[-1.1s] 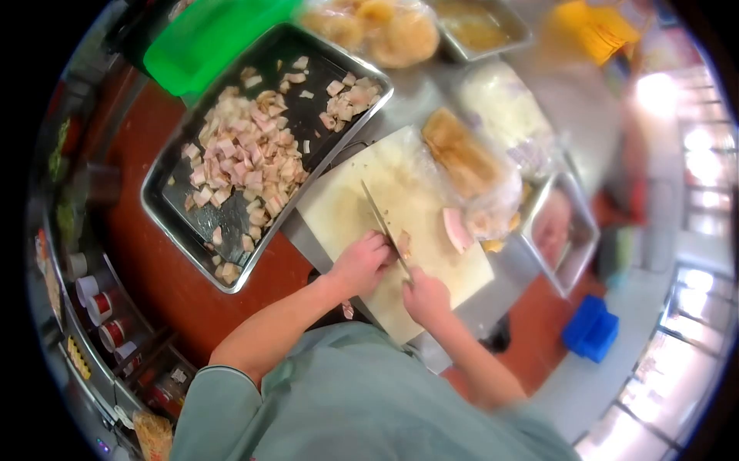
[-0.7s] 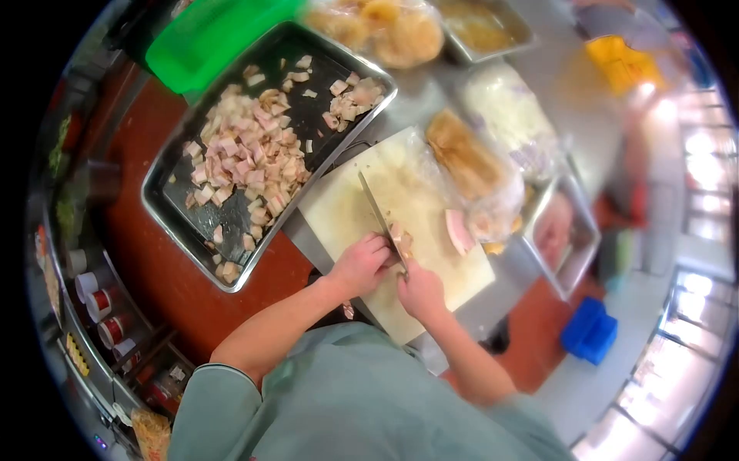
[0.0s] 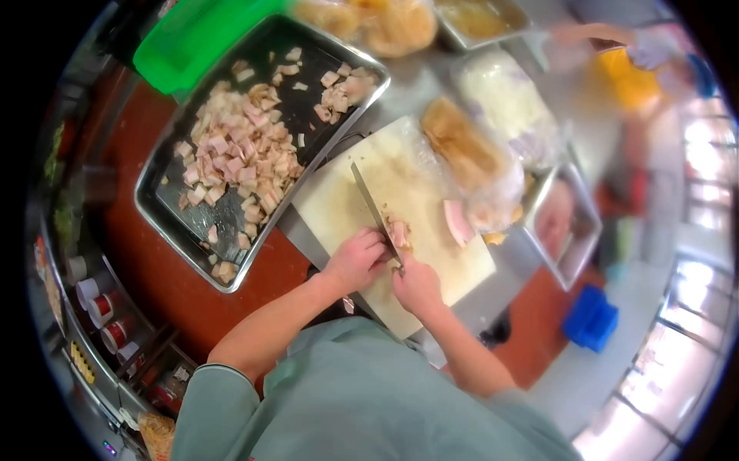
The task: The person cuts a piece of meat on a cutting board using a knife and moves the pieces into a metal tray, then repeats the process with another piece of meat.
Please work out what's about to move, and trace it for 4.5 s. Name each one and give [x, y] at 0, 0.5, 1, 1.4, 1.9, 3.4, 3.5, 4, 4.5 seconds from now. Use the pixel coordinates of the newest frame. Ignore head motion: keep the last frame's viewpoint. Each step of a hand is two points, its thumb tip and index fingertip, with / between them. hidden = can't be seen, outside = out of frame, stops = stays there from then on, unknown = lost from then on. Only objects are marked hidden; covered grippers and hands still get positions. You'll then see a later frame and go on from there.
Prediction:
steel cleaver knife: [376, 213] [368, 205] [385, 234] [384, 240] [368, 210] [358, 213] [371, 232] [387, 227] [367, 219]
bunch of pink pork pieces: [390, 242] [388, 240] [390, 240] [390, 241] [389, 238] [385, 238] [388, 237] [413, 262] [392, 243]
left hand: [383, 262]/[387, 254] [374, 264]/[383, 253] [373, 263]/[379, 254] [375, 262]/[381, 251] [374, 267]/[382, 256] [368, 265]/[370, 257] [368, 266]/[369, 258] [392, 280]/[386, 277] [379, 270]/[372, 267]
right hand: [397, 274]/[403, 260] [390, 265]/[393, 248] [401, 290]/[406, 272] [399, 290]/[405, 278] [387, 266]/[390, 243] [380, 272]/[387, 258] [390, 289]/[394, 276] [406, 287]/[409, 251] [399, 289]/[402, 266]

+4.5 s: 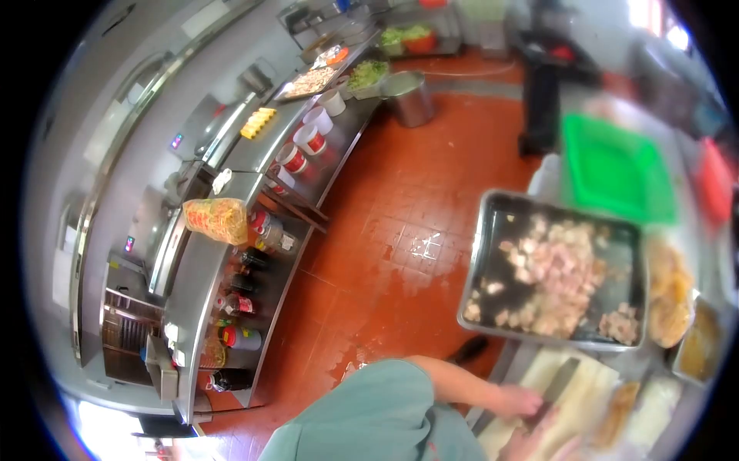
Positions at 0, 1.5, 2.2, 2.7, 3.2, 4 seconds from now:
steel cleaver knife: [553, 392] [544, 383] [536, 400] [544, 390] [533, 447] [577, 335]
bunch of pink pork pieces: [540, 416] [543, 410] [545, 410] [546, 411] [545, 419] [573, 272]
left hand: [520, 419]/[521, 414] [520, 408]/[527, 406] [521, 408]/[528, 404] [521, 405]/[528, 401] [536, 431]/[563, 412] [575, 287]/[581, 267]
right hand: [514, 439]/[526, 431] [514, 419]/[522, 416] [507, 436]/[514, 432] [514, 426]/[527, 419] outside [540, 378]/[543, 370]

